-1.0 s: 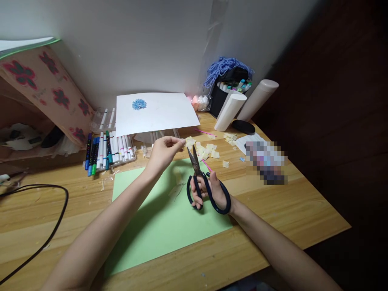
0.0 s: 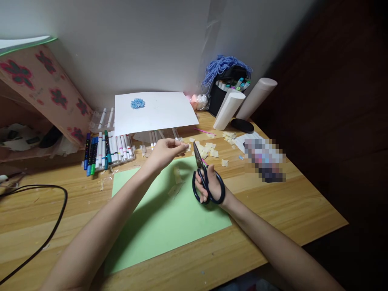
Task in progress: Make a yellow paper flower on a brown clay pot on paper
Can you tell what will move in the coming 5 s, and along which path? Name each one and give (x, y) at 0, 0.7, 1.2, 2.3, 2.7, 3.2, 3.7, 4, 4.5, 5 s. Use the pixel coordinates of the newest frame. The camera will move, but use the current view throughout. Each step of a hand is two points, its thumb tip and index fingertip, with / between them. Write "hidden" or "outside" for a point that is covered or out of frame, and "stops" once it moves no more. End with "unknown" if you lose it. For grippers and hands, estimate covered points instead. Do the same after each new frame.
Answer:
black-handled scissors: (205, 172) (209, 166) (206, 167) (201, 175) (200, 176) (200, 176) (200, 176) (201, 174) (205, 170) hidden
small pale yellow paper piece: hidden hidden (181, 154) (194, 147) (193, 146) (194, 147) (193, 146) (194, 147) (193, 147) hidden
left hand: (192, 145)/(186, 151) (175, 169)/(175, 164) (186, 154)/(175, 159) (199, 145)/(194, 152) (196, 143)/(190, 147) (197, 145)/(193, 149) (197, 145)/(193, 150) (198, 146)/(195, 152) (197, 144)/(192, 149) (191, 137)/(198, 141)

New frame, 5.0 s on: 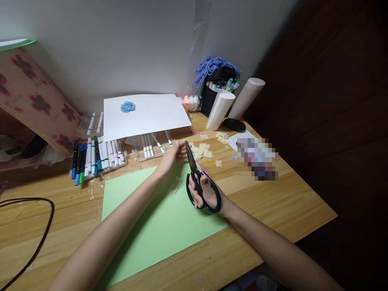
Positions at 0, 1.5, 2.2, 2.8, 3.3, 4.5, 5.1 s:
black-handled scissors: hidden (194, 178) (195, 177) (197, 175) hidden (215, 162) (220, 162)
small pale yellow paper piece: hidden hidden hidden hidden hidden (185, 177) (191, 167)
left hand: (183, 140)/(191, 144) (187, 144)/(185, 155) (188, 144)/(188, 151) (189, 145)/(189, 151) (187, 145)/(184, 152) (188, 175)/(187, 174) (190, 170)/(188, 173)

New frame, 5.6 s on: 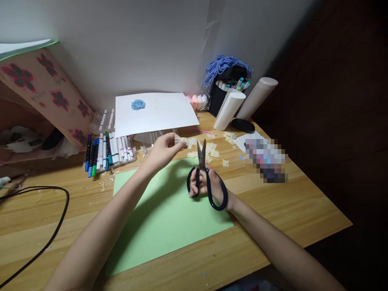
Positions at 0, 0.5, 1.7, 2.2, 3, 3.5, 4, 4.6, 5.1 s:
black-handled scissors: (203, 174) (200, 176) (198, 178) (199, 177) (207, 171) (220, 160) (206, 174) (205, 175) (201, 179)
white paper sheet with blue flower: (156, 113) (156, 113) (156, 113) (156, 113) (156, 113) (156, 113) (156, 113) (154, 108) (152, 103)
left hand: (187, 142)/(184, 146) (191, 150)/(188, 153) (194, 147)/(184, 149) (197, 152)/(191, 155) (195, 156)/(190, 152) (170, 168)/(173, 165) (156, 159)/(156, 158) unknown
right hand: (210, 166)/(194, 180) (212, 176)/(194, 186) (201, 170)/(191, 188) (215, 177)/(194, 188) (222, 152)/(200, 176) (235, 145)/(214, 164) (207, 161)/(199, 179) (204, 164)/(196, 182) (198, 170)/(193, 186)

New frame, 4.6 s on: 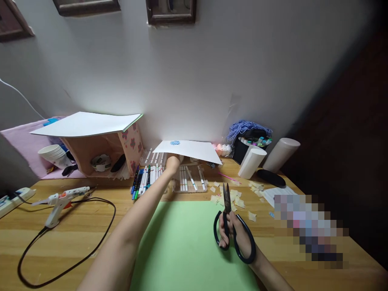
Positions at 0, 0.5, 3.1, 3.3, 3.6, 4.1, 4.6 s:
black-handled scissors: (230, 221) (226, 224) (280, 212) (283, 220) (279, 208) (278, 206) (271, 204)
white paper sheet with blue flower: (189, 152) (189, 149) hidden (175, 230) stops
right hand: (229, 209)/(221, 226) (223, 213)/(217, 230) (273, 214)/(284, 222) (272, 219)/(286, 228) (264, 200)/(271, 212) (267, 198)/(268, 209) (257, 201)/(257, 204)

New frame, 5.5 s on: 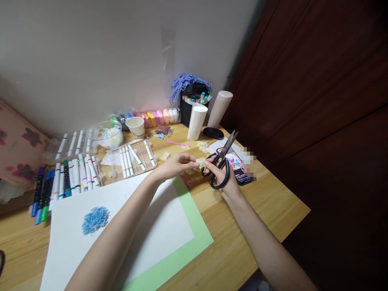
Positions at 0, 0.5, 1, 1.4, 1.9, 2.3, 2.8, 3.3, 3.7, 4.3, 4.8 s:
black-handled scissors: (221, 159) (221, 159) (216, 163) (199, 177) (198, 177) (199, 175) (209, 166) (220, 164) (229, 160) (233, 159) (242, 156)
small pale yellow paper piece: (201, 162) (201, 162) (196, 157) (189, 148) (189, 150) (187, 150) hidden hidden hidden hidden hidden
left hand: (202, 164)/(200, 166) (195, 153)/(192, 158) (197, 156)/(191, 160) (191, 147)/(185, 154) (193, 150)/(188, 157) (189, 147)/(184, 155) (185, 165)/(180, 167) (192, 169)/(191, 173) (162, 170)/(164, 167) (180, 169)/(180, 157) (185, 148)/(187, 145)
right hand: (204, 161)/(209, 161) (205, 160)/(210, 161) (211, 156)/(204, 165) (208, 175)/(191, 188) (206, 179)/(194, 187) (202, 166)/(195, 183) (198, 164)/(198, 170) (195, 169)/(204, 167) (205, 162)/(213, 163) (209, 160)/(215, 161) (216, 156)/(222, 158)

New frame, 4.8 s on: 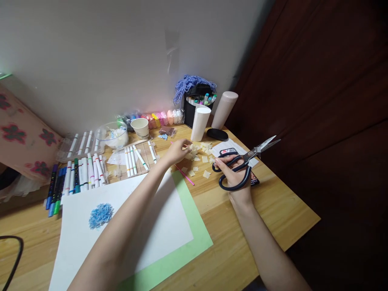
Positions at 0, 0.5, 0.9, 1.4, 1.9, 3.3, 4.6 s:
black-handled scissors: (244, 160) (242, 161) (241, 161) (236, 161) (238, 162) (215, 172) (190, 183)
white paper sheet with blue flower: (122, 228) (122, 228) (122, 228) (122, 228) (122, 228) (122, 228) (133, 229)
left hand: (188, 150)/(189, 147) (169, 171)/(170, 160) (168, 161)/(172, 156) (181, 149)/(184, 148) (168, 160)/(168, 160) (190, 170)/(188, 170) (73, 241)/(76, 248)
right hand: (217, 159)/(223, 161) (216, 160)/(223, 162) (214, 161)/(221, 162) (211, 162)/(218, 163) (214, 160)/(220, 162) (197, 173)/(201, 173) (187, 189)/(191, 183)

